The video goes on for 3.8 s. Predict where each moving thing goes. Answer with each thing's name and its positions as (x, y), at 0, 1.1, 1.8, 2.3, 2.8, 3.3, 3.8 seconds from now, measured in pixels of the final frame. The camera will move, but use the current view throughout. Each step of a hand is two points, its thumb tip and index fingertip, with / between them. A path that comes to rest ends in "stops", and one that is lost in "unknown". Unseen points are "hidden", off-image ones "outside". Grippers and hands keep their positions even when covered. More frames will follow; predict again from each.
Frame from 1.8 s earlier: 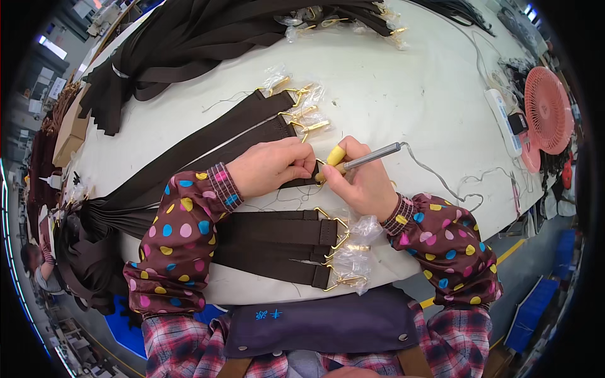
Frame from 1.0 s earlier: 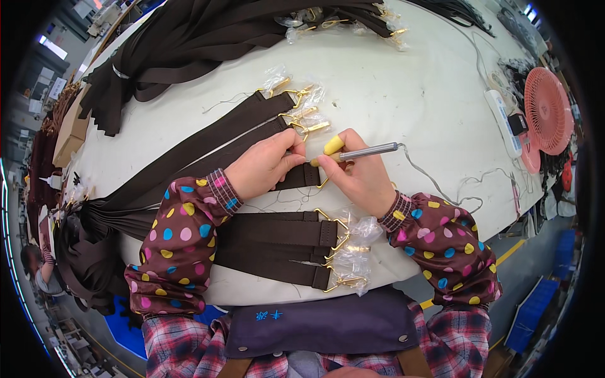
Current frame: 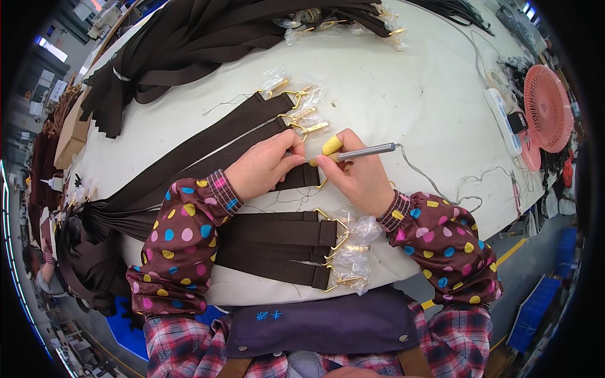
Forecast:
corded thread-burning pen: (355, 153) (365, 152) (357, 152) (373, 166) (364, 176) (363, 211) (388, 162)
brown strap with gold clasp: hidden (290, 180) (290, 180) (279, 179) (294, 187) (285, 239) hidden
right hand: (318, 159)/(331, 154) (326, 158)/(339, 154) (321, 158)/(333, 153) (331, 160)/(336, 147) (345, 178)/(345, 163) (339, 224)/(337, 205) (355, 155)/(359, 146)

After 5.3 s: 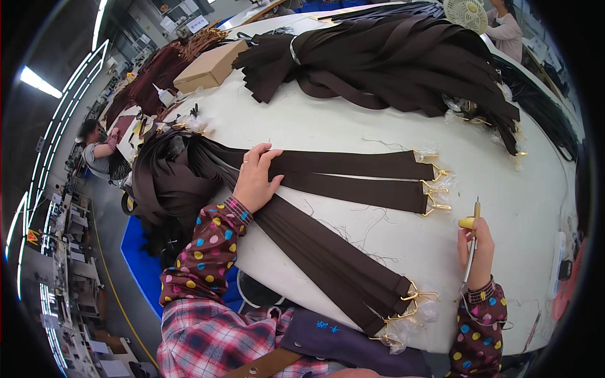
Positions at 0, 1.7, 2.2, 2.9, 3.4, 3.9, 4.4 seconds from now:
corded thread-burning pen: (473, 244) (448, 250) (454, 247) (486, 236) (488, 238) (486, 233) (480, 239)
bunch of brown straps with gold clasps: (326, 260) (326, 260) (326, 260) (332, 243) (222, 125) (178, 166) (178, 166)
brown strap with gold clasp: (354, 190) (396, 233) (378, 217) (364, 218) stops
left hand: (279, 174)/(275, 148) (405, 239)/(413, 230) (359, 293)/(400, 255) (323, 250)/(352, 243) (184, 136)/(190, 110) (233, 192)/(229, 171) (370, 273)/(389, 245)
right hand: (464, 233)/(465, 223) (428, 248)/(438, 235) (441, 240)/(450, 230) (473, 221)/(483, 214) (477, 223)/(485, 216) (477, 222)/(483, 215) (468, 227)/(476, 219)

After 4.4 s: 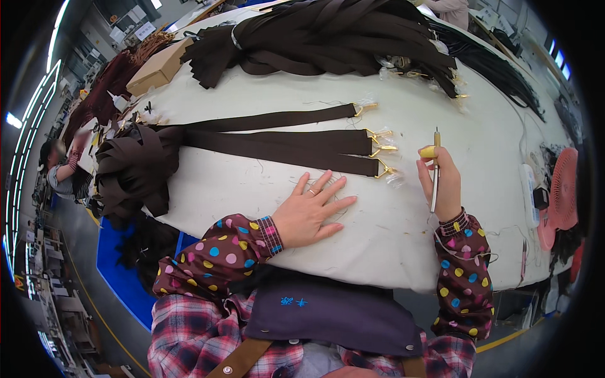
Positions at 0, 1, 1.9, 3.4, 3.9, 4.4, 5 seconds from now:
corded thread-burning pen: (436, 172) (412, 186) (413, 193) (412, 187) stops
brown strap with gold clasp: (312, 160) (331, 173) (294, 175) (291, 174) (289, 172) (353, 190) (349, 187)
left hand: (335, 225)/(347, 195) (309, 186)/(313, 168) (360, 197)/(358, 190) (360, 184)/(356, 181) (360, 187)/(357, 179) (354, 192)/(355, 186) (358, 182)/(355, 180)
right hand: (421, 163)/(427, 154) (399, 186)/(404, 172) (401, 183)/(402, 169) (374, 190)/(388, 188) (375, 190)/(388, 188) (372, 190)/(386, 186) (374, 186)/(388, 183)

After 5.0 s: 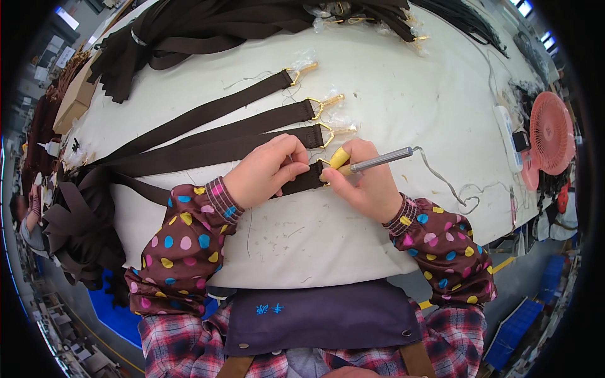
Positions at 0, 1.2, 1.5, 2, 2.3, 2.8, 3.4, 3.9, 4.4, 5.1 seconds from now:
corded thread-burning pen: (373, 162) (365, 142) (363, 148) (360, 148) (359, 148) (386, 156) (378, 180) (361, 188) (361, 163) (358, 165)
brown strap with gold clasp: (293, 184) (296, 184) (292, 183) (291, 184) (290, 185) (310, 172) (293, 176) (289, 180) (299, 180) (301, 179)
left hand: (304, 169)/(300, 166) (300, 172)/(296, 162) (297, 164)/(291, 158) (300, 164)/(292, 159) (298, 162)/(289, 156) (298, 181)/(286, 170) (300, 193)/(294, 165) (290, 195)/(287, 173) (296, 185)/(288, 181) (296, 181)/(286, 179)
right hand: (325, 173)/(341, 165) (322, 152)/(334, 145) (318, 160)/(332, 152) (321, 157)/(332, 152) (316, 161)/(330, 151) (338, 161)/(349, 155) (334, 177)/(343, 167) (319, 174)/(317, 162) (318, 175)/(329, 168) (316, 176)/(327, 170)

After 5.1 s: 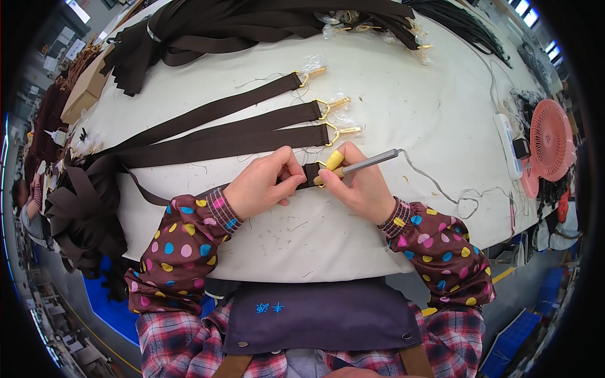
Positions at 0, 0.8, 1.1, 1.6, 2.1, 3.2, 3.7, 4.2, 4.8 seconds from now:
corded thread-burning pen: (362, 164) (367, 161) (365, 162) (367, 161) (357, 155) (372, 150) (363, 152) stops
brown strap with gold clasp: (306, 177) (295, 185) (296, 184) (294, 184) (294, 181) (300, 180) (297, 180) (295, 180) (271, 222)
left hand: (302, 178)/(292, 176) (305, 177)/(306, 172) (307, 176)/(306, 171) (308, 169)/(305, 165) (304, 158)/(297, 158) (314, 155)/(304, 154) (308, 146)/(300, 150) (306, 145)/(300, 150) (266, 226)/(258, 210)
right hand: (321, 174)/(332, 168) (326, 170)/(337, 165) (325, 169)/(337, 166) (325, 169)/(337, 164) (319, 160)/(333, 154) (332, 150)/(345, 149) (325, 154)/(339, 152) (324, 154)/(338, 152) (338, 145)/(337, 130)

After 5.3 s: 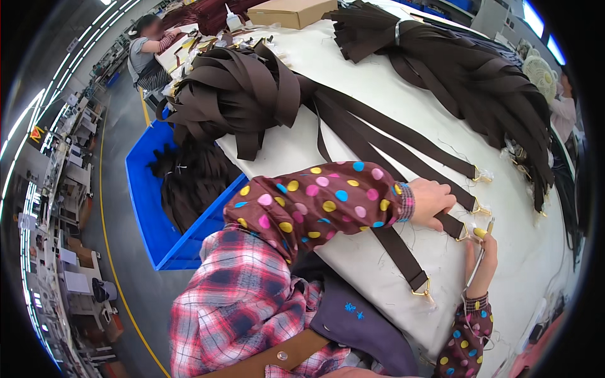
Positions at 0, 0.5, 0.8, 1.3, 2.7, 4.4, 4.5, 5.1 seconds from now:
corded thread-burning pen: (479, 255) (463, 253) (461, 254) (461, 254) (464, 256) (478, 249) stops
brown strap with gold clasp: (444, 220) (441, 229) (437, 224) (424, 215) (442, 229) (438, 230) (438, 230) (432, 233)
left hand: (436, 230)/(442, 210) (431, 243)/(440, 227) (440, 211)/(435, 210) (426, 191)/(432, 177) (432, 238)/(441, 227) (427, 238)/(432, 230) (426, 238)/(433, 230) (429, 231)/(434, 228)
right hand: (470, 244)/(478, 234) (455, 240)/(464, 232) (455, 241)/(463, 234) (456, 243)/(463, 235) (459, 241)/(464, 232) (452, 237)/(460, 240) (451, 236)/(459, 240) (446, 237)/(456, 240)

